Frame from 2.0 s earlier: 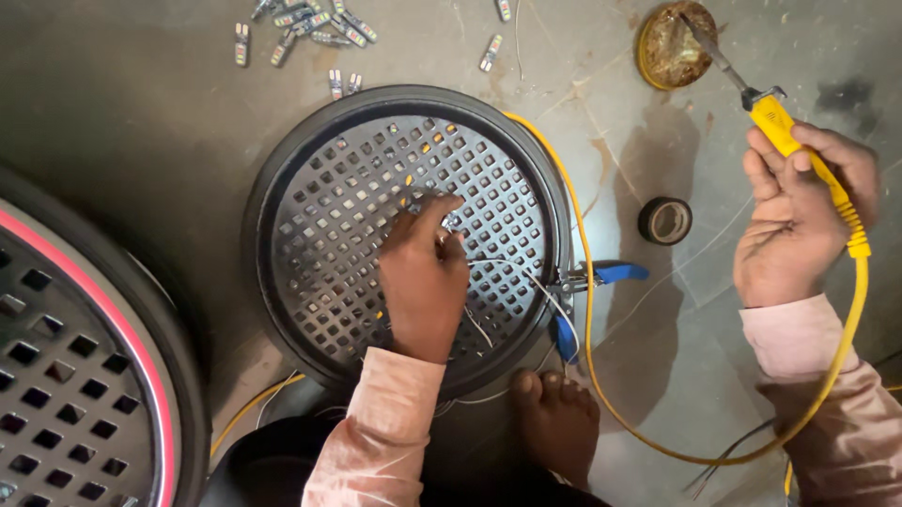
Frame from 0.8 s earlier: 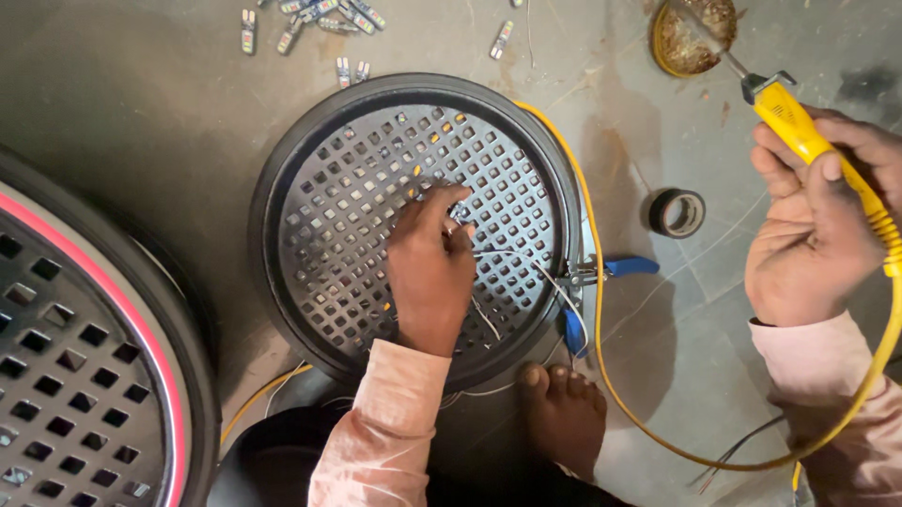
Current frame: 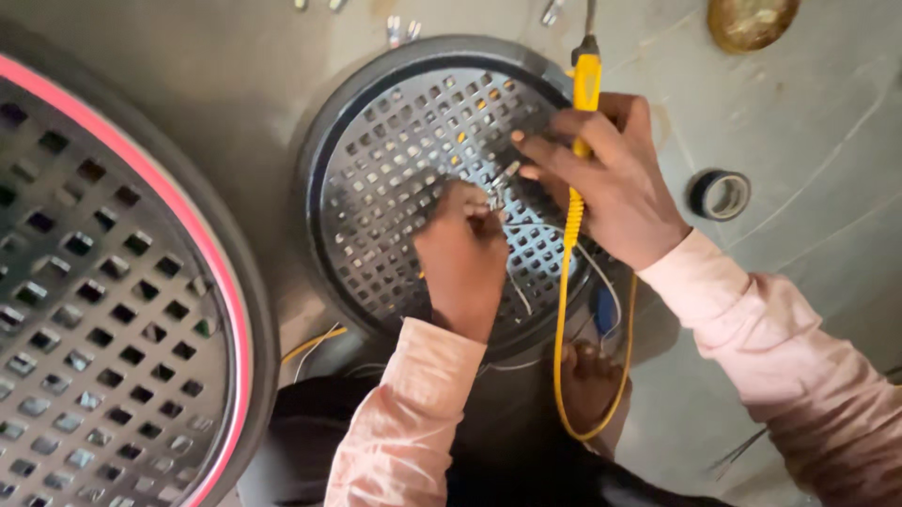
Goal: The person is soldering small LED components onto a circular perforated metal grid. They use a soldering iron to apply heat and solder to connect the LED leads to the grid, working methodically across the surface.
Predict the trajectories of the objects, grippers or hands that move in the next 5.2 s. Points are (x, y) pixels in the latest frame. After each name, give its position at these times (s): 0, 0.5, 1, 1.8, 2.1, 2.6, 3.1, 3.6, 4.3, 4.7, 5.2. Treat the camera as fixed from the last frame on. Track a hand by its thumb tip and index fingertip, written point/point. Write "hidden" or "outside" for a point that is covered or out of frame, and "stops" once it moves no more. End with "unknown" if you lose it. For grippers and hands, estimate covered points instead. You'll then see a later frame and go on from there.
yellow soldering iron: (586, 87) (555, 100) (772, 77) (860, 143) stops
round tin of soldering flux: (751, 14) (751, 14) (751, 14) (751, 12) (558, 184) (536, 204) (567, 182) (674, 62) stops
thin white wire: (557, 231) (570, 240) (558, 240) (577, 248) (531, 227) (532, 232) (551, 236) (548, 243) (548, 248) (551, 243) (557, 241)
left hand: (492, 214)/(484, 202) (509, 220)/(504, 217) (497, 212)/(488, 214) (503, 212)/(505, 205) (503, 211)/(494, 207) (504, 212)/(492, 213) (506, 214)/(496, 214) (487, 212)/(477, 209) (487, 206)/(481, 212) (490, 206)/(480, 209) (495, 205)/(484, 210)
right hand: (540, 176)/(516, 137) (557, 196)/(512, 178) (685, 157)/(684, 140) (699, 58)/outside (563, 232)/(590, 144) (561, 247)/(540, 180) (579, 228)/(602, 143) (603, 165)/(606, 140) (534, 188)/(505, 176) (536, 191)/(503, 173) (543, 197)/(505, 172)

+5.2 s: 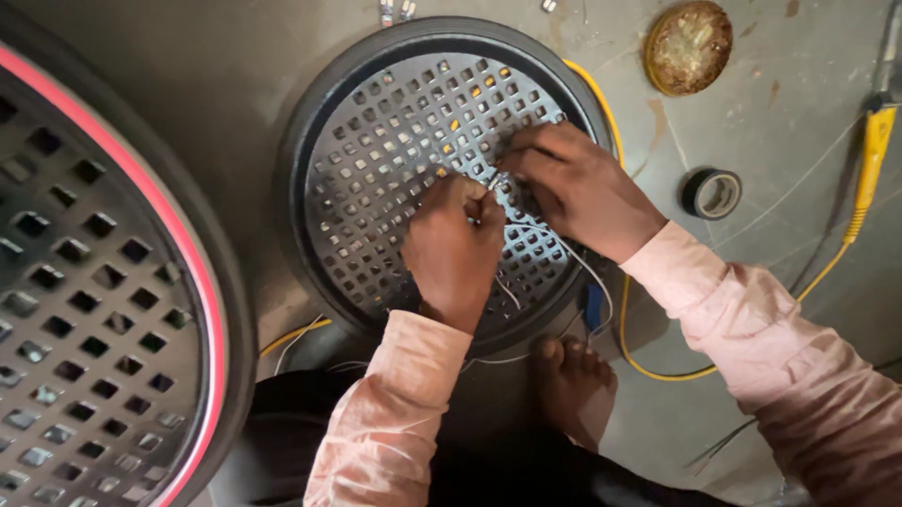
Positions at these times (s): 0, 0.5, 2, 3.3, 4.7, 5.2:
yellow soldering iron: (878, 135) (878, 135) (643, 85) (784, 39) (760, 41) (754, 40)
right hand: (539, 189)/(502, 163) (544, 199)/(502, 161) (774, 85)/(782, 79) (890, 10)/(879, 1) (840, 24)/(824, 24) (832, 22)/(823, 13)

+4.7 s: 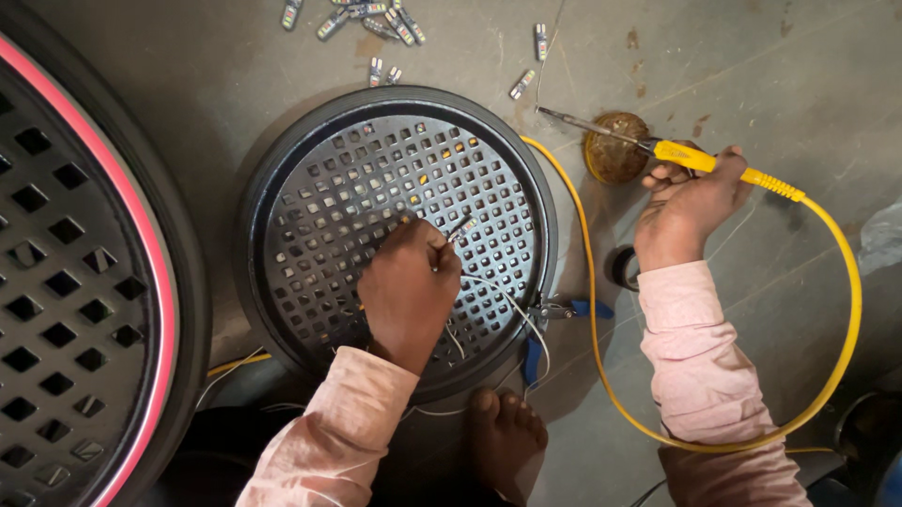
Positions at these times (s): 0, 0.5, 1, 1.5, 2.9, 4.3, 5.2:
yellow soldering iron: (682, 155) (678, 153) (681, 149) (681, 154) (587, 299) (561, 314) (556, 319)
right hand: (737, 155)/(725, 151) (732, 152)/(725, 143) (733, 148)/(726, 141) (728, 148)/(707, 152) (623, 313)/(621, 299) (579, 335)/(589, 320) (569, 338)/(579, 332)

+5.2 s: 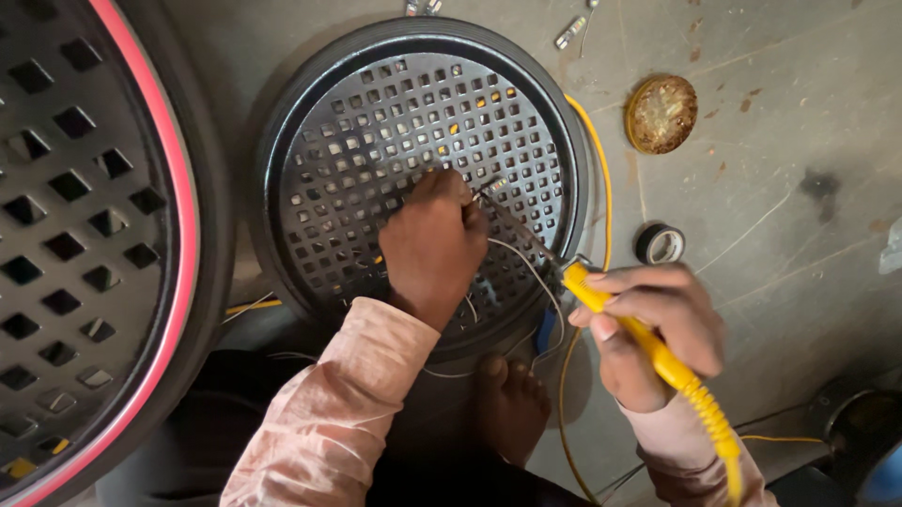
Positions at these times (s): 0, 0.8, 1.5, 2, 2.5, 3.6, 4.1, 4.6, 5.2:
yellow soldering iron: (591, 289) (661, 277) (718, 142) (715, 136) (720, 146) (749, 164) (692, 262) (630, 270) (624, 270)
right hand: (604, 309)/(614, 305) (697, 293)/(713, 286) (764, 144)/(780, 138) (762, 131)/(774, 127) (769, 140)/(771, 141) (793, 154)/(774, 166) (755, 264)/(750, 258) (672, 285)/(665, 273) (657, 287)/(658, 271)

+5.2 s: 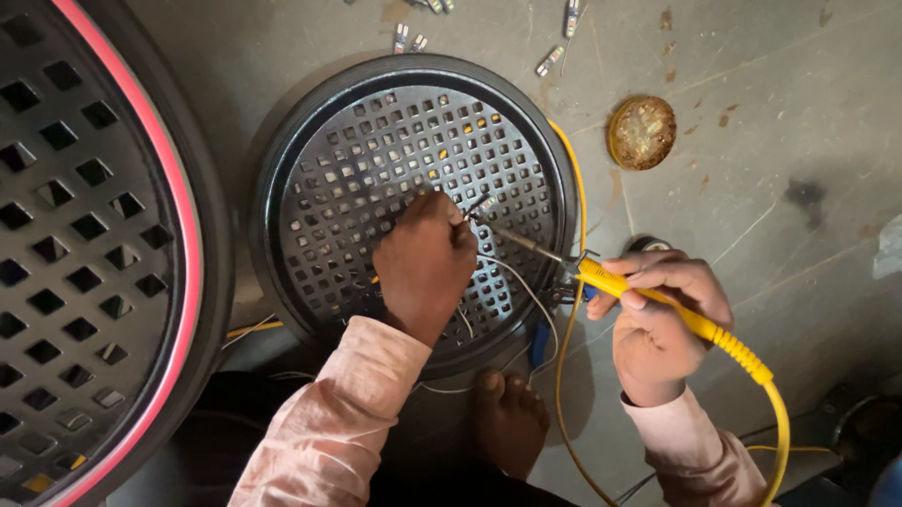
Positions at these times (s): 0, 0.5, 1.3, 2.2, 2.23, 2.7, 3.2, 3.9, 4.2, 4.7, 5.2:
yellow soldering iron: (606, 279) (585, 296) (566, 304) (563, 311) (563, 311) (546, 307) (553, 299) (566, 301) (566, 304) stops
right hand: (638, 295)/(638, 279) (603, 312)/(610, 303) (578, 322)/(586, 308) (572, 328)/(581, 315) (572, 328)/(581, 315) (555, 334)/(559, 315) (565, 316)/(567, 298) (576, 315)/(583, 307) (578, 319)/(586, 308) (581, 326)/(588, 311) (578, 329)/(588, 315)

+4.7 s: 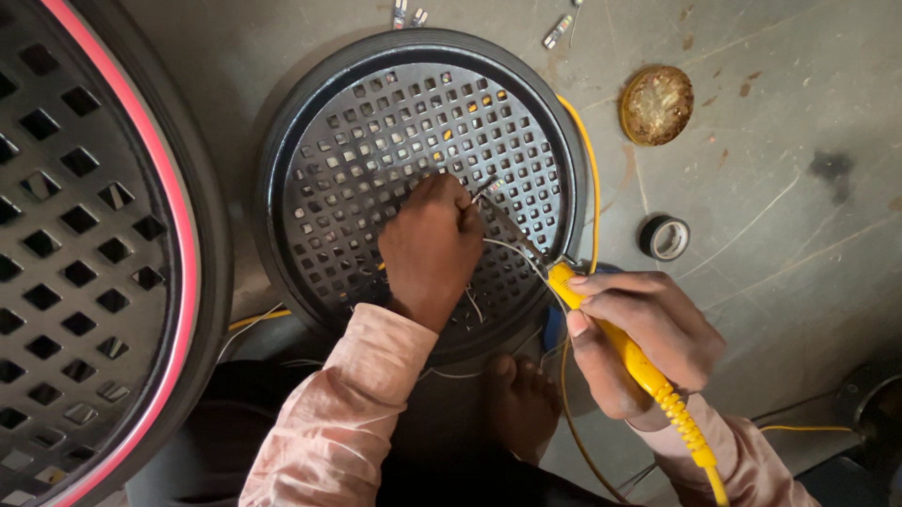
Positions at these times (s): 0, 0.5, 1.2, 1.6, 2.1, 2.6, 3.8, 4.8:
yellow soldering iron: (571, 287) (572, 290) (622, 274) (627, 270) (651, 267) (657, 265) (618, 283) (596, 281)
right hand: (587, 309)/(594, 293) (584, 312)/(594, 297) (639, 293)/(654, 286) (644, 283)/(658, 282) (676, 291)/(692, 288) (686, 284)/(702, 278) (640, 298)/(655, 291) (609, 305)/(619, 293)

